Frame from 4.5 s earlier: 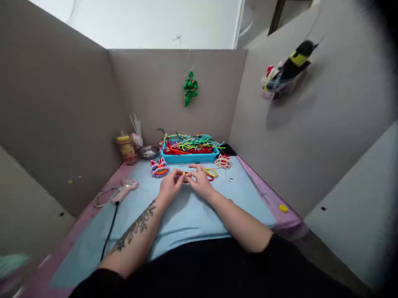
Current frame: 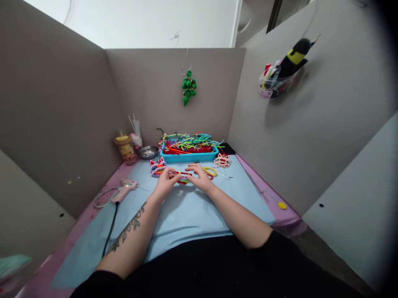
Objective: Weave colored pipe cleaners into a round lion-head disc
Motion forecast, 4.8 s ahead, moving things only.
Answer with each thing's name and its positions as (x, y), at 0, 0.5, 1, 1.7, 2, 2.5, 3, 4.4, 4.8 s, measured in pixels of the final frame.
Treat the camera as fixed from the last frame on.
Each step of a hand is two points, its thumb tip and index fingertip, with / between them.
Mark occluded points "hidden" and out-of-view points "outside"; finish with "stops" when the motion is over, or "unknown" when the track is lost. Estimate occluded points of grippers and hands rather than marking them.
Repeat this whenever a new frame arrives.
left hand: (182, 175)/(175, 173) (183, 176)/(177, 174) (187, 182)/(180, 165) (187, 182)/(179, 164) (187, 180)/(179, 166) (181, 176)/(175, 167) (180, 177)/(176, 166) (183, 172)/(181, 168) (179, 175)/(175, 165)
right hand: (188, 177)/(186, 172) (185, 179)/(187, 180) (192, 170)/(190, 167) (187, 176)/(184, 174) (188, 174)/(185, 173) (189, 173)/(186, 170) (189, 172)/(186, 171) (186, 176)/(184, 174) (188, 173)/(188, 170)

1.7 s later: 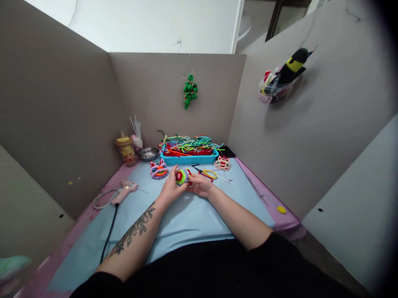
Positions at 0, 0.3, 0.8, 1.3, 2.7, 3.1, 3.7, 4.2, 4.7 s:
left hand: (187, 185)/(180, 167) (188, 182)/(180, 168) (182, 178)/(176, 169) (181, 179)/(177, 168) (184, 174)/(181, 170) (180, 178)/(176, 167) (184, 183)/(181, 172) (188, 191)/(185, 177) (186, 183)/(179, 163)

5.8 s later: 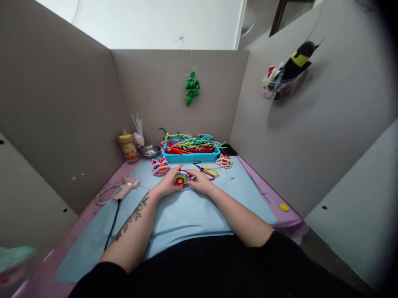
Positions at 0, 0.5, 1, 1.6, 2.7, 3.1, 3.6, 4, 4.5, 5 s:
orange pipe cleaner: hidden hidden hidden hidden hidden hidden hidden (173, 149) (189, 140) (193, 131)
left hand: (182, 189)/(182, 166) (182, 185)/(178, 166) (182, 187)/(180, 167) (178, 179)/(176, 171) (189, 181)/(185, 169) (189, 181)/(185, 167) (182, 188)/(180, 166) (183, 188)/(182, 168) (181, 189)/(180, 167) (176, 188)/(183, 171)
right hand: (188, 183)/(182, 171) (189, 177)/(183, 170) (186, 179)/(181, 171) (186, 179)/(183, 171) (193, 180)/(188, 167) (193, 181)/(189, 166) (206, 149)/(204, 142) (182, 155)/(178, 153) (190, 145)/(187, 144) (194, 128)/(191, 123)

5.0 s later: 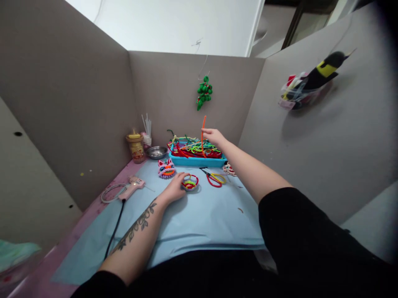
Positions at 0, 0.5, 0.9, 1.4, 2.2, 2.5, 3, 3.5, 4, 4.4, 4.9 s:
multicolored woven pipe cleaner disc: (190, 182) (191, 183) (190, 179) (194, 182) (194, 187) (194, 189) (193, 189) (193, 188) (193, 188) (193, 190) (191, 185)
orange pipe cleaner: (203, 136) (212, 140) (221, 185) (221, 182) (219, 182) (221, 182) (222, 185) (222, 186) (221, 189) (219, 191) (218, 191)
left hand: (181, 192)/(190, 175) (191, 194)/(194, 181) (193, 185)/(191, 186) (192, 180)/(190, 178) (193, 182)/(194, 180) (196, 186)/(195, 182) (197, 187)/(195, 182) (196, 186)/(194, 181) (197, 187)/(195, 183) (198, 190)/(194, 187) (186, 174)/(187, 173)
right hand: (204, 132)/(201, 128) (201, 133)/(200, 122) (200, 178)/(198, 180) (203, 180)/(200, 179) (203, 183)/(199, 184) (202, 185)/(197, 185) (199, 186)/(196, 186) (199, 187)/(196, 187) (200, 187)/(196, 182) (197, 190)/(194, 187) (198, 187)/(198, 188)

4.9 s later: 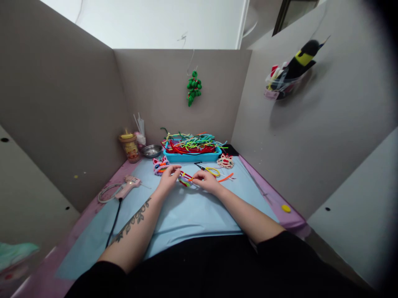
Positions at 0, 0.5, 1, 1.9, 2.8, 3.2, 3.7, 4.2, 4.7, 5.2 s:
orange pipe cleaner: (211, 183) (211, 181) (213, 177) (217, 178) (211, 174) (211, 172) (213, 176) (214, 177) (215, 179) (224, 183)
left hand: (180, 169)/(181, 168) (189, 179)/(190, 174) (190, 185)/(192, 176) (191, 185)/(189, 172) (187, 186)/(189, 175) (188, 181)/(187, 169) (186, 180)/(186, 169) (187, 182)/(187, 166) (187, 183)/(188, 169) (189, 182)/(185, 170)

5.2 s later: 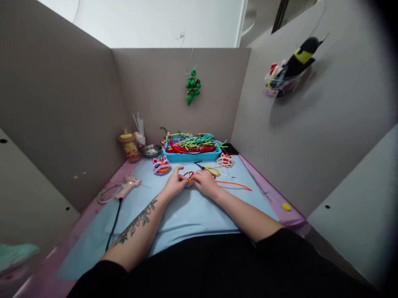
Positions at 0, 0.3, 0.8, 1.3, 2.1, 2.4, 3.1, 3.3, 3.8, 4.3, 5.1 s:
orange pipe cleaner: (224, 182) (224, 183) (223, 185) (224, 187) (224, 188) (225, 191) (223, 189) (222, 188) (222, 185) (220, 180) (214, 178)
right hand: (192, 180)/(191, 181) (192, 181)/(191, 183) (191, 180)/(190, 181) (191, 182)/(190, 182) (194, 180)/(193, 182) (193, 183)/(194, 185) (192, 182)/(191, 185) (192, 181)/(190, 183) (192, 182)/(191, 183) (194, 177)/(192, 178) (196, 176)/(193, 169)

